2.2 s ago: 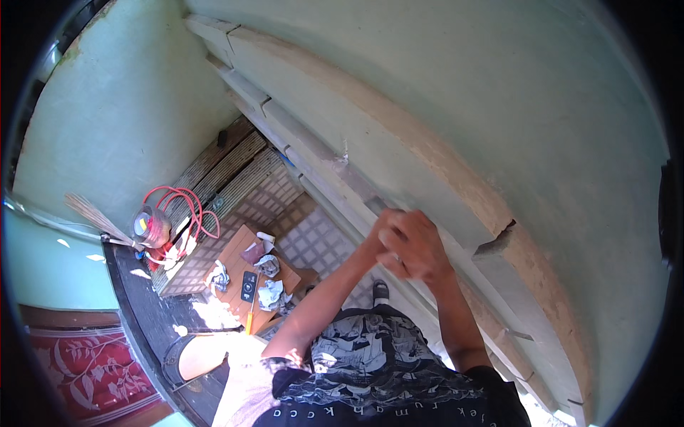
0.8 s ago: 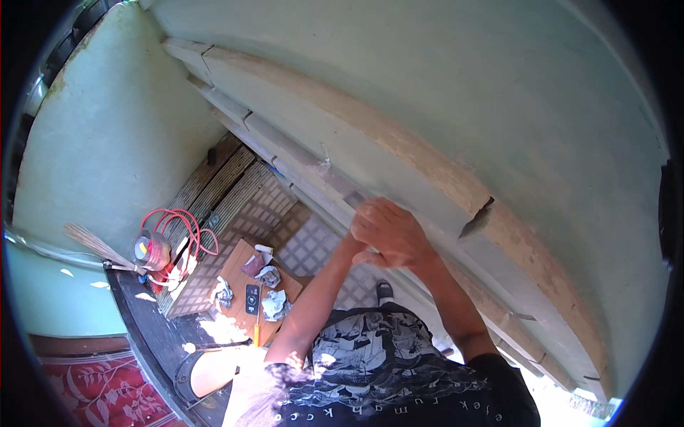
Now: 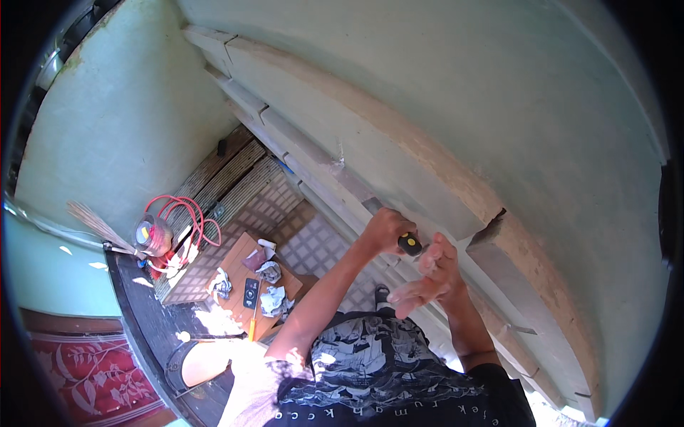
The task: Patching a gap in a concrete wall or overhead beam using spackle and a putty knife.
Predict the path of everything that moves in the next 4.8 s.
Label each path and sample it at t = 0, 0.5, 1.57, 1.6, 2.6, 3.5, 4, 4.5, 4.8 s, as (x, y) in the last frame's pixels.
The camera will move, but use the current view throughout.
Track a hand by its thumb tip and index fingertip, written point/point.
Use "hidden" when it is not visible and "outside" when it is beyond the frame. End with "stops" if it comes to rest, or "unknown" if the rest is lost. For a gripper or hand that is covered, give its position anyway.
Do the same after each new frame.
putty knife with black and yellow handle: (390, 224) (375, 211) (386, 224) (395, 223) (386, 221) (396, 222) (393, 235) (389, 230) (382, 229)
left hand: (410, 245)/(407, 236) (411, 238)/(404, 229) (406, 244)/(410, 238) (410, 245)/(414, 238) (401, 241)/(401, 235) (413, 239)/(412, 230) (410, 254)/(411, 244) (348, 219)/(350, 225) (357, 208)/(358, 224)
right hand: (386, 305)/(376, 266) (380, 295)/(360, 260) (417, 342)/(414, 309) (417, 327)/(417, 294) (396, 323)/(411, 287) (398, 294)/(410, 258) (389, 258)/(399, 243) (397, 249)/(395, 231) (391, 249)/(387, 227)

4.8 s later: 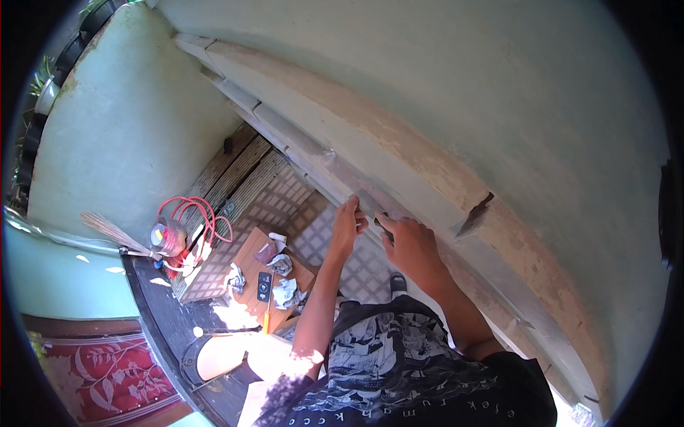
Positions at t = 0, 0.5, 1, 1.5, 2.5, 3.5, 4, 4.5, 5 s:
putty knife with black and yellow handle: (377, 218) (377, 217) (375, 210) (371, 211) (362, 206) (367, 207) (362, 210) (370, 210) (369, 202)
left hand: (354, 196)/(356, 213) (352, 196)/(355, 213) (351, 192)/(350, 206) (347, 194)/(352, 211) (344, 191)/(346, 199) (346, 188)/(349, 206) (343, 191)/(347, 203) (349, 202)/(347, 204) (353, 197)/(349, 196)
right hand: (387, 238)/(383, 216) (385, 230)/(381, 212) (384, 225)/(381, 207) (380, 227)/(376, 210) stops

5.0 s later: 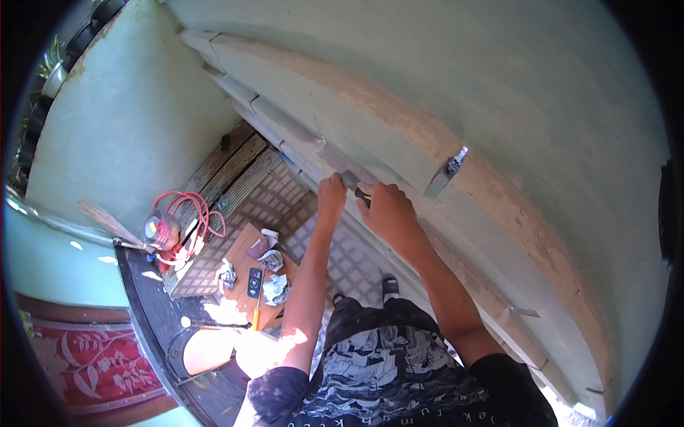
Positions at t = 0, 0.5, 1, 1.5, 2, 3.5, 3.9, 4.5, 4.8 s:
putty knife with black and yellow handle: (358, 190) (360, 203) (366, 193) (363, 199) (366, 198) (366, 203) (372, 208) (372, 203) (371, 202)
left hand: (343, 187)/(339, 187) (347, 190)/(344, 190) (353, 184)/(348, 182) (353, 184)/(350, 184) (351, 188)/(348, 187) (346, 190)/(345, 200) (351, 196)/(350, 200) (351, 191)/(353, 209) (352, 189)/(349, 207)

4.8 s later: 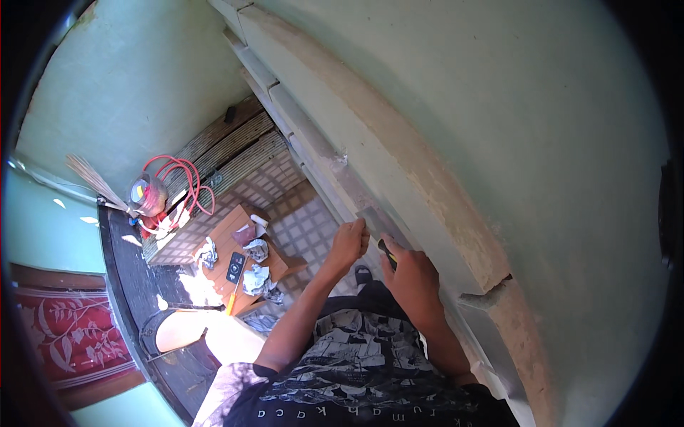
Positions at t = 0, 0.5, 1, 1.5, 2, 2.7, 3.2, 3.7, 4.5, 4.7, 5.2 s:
putty knife with black and yellow handle: (381, 241) (373, 232) (376, 239) (378, 240) (373, 232) (400, 266) (411, 283) (408, 288) (410, 309) (407, 315) (402, 321)
left hand: (363, 219)/(356, 238) (357, 215)/(353, 233) (358, 217)/(354, 236) (360, 218)/(350, 236) (358, 212)/(350, 229) (311, 195)/(309, 179) (335, 187)/(346, 162) (354, 228)/(371, 202) (373, 222)/(376, 198) (371, 221)/(375, 198) (375, 233)/(384, 210)
right hand: (383, 256)/(386, 233) (377, 253)/(380, 230) (377, 255)/(382, 232) (378, 260)/(384, 239) (377, 254)/(382, 233) (403, 288)/(411, 263) (411, 304)/(421, 280) (406, 312)/(417, 288) (406, 330)/(419, 308) (402, 335)/(415, 314) (397, 341)/(411, 319)

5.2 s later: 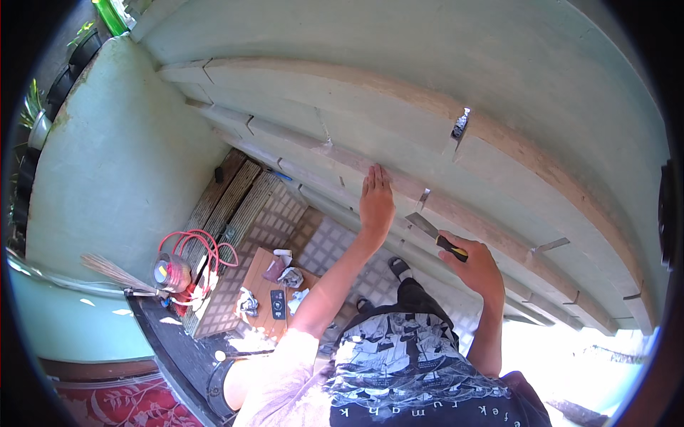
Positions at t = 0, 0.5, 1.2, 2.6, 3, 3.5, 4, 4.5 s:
putty knife with black and yellow handle: (437, 237) (442, 230) (397, 198) hidden (370, 197) (377, 196) (375, 173) (378, 178)
left hand: (381, 192)/(379, 169) (366, 185)/(358, 162) (362, 240)/(356, 229) (401, 201)/(397, 198) (403, 205)/(388, 214) (401, 188)/(391, 199) (401, 180)/(388, 186) (406, 182)/(397, 186)
right hand: (443, 256)/(444, 233) (451, 251)/(450, 228) (407, 208)/(402, 191) (395, 186)/(394, 186) (375, 228)/(383, 203) (382, 207)/(393, 188) (413, 190)/(415, 186) (456, 280)/(478, 293)

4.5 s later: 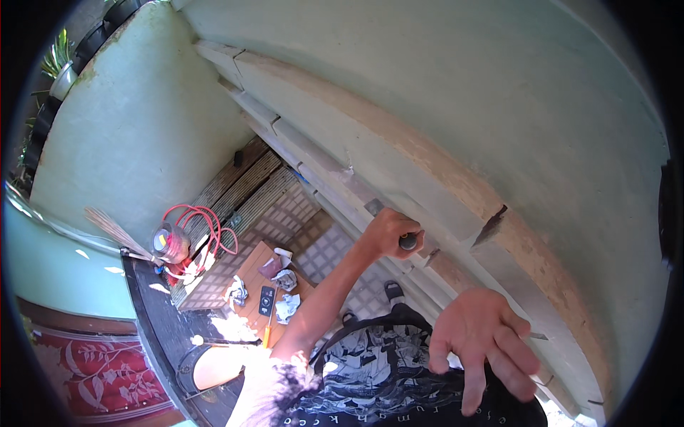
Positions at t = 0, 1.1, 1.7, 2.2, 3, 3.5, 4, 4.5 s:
putty knife with black and yellow handle: (391, 224) (401, 234) (386, 219) (389, 222) (396, 245) (408, 293) (426, 313) (422, 318)
left hand: (418, 235)/(408, 238) (428, 255)/(417, 253) (425, 252)/(420, 248) (428, 250)/(422, 244) (421, 274)/(420, 267) (419, 335)/(413, 330) (384, 248)/(390, 220) (389, 240)/(393, 212)
right hand: (427, 371)/(439, 396) (417, 358)/(407, 353) (379, 280)/(375, 252) (385, 275)/(370, 247) (398, 276)/(395, 246) (405, 292)/(393, 300) (421, 320)/(424, 307) (427, 340)/(418, 308)

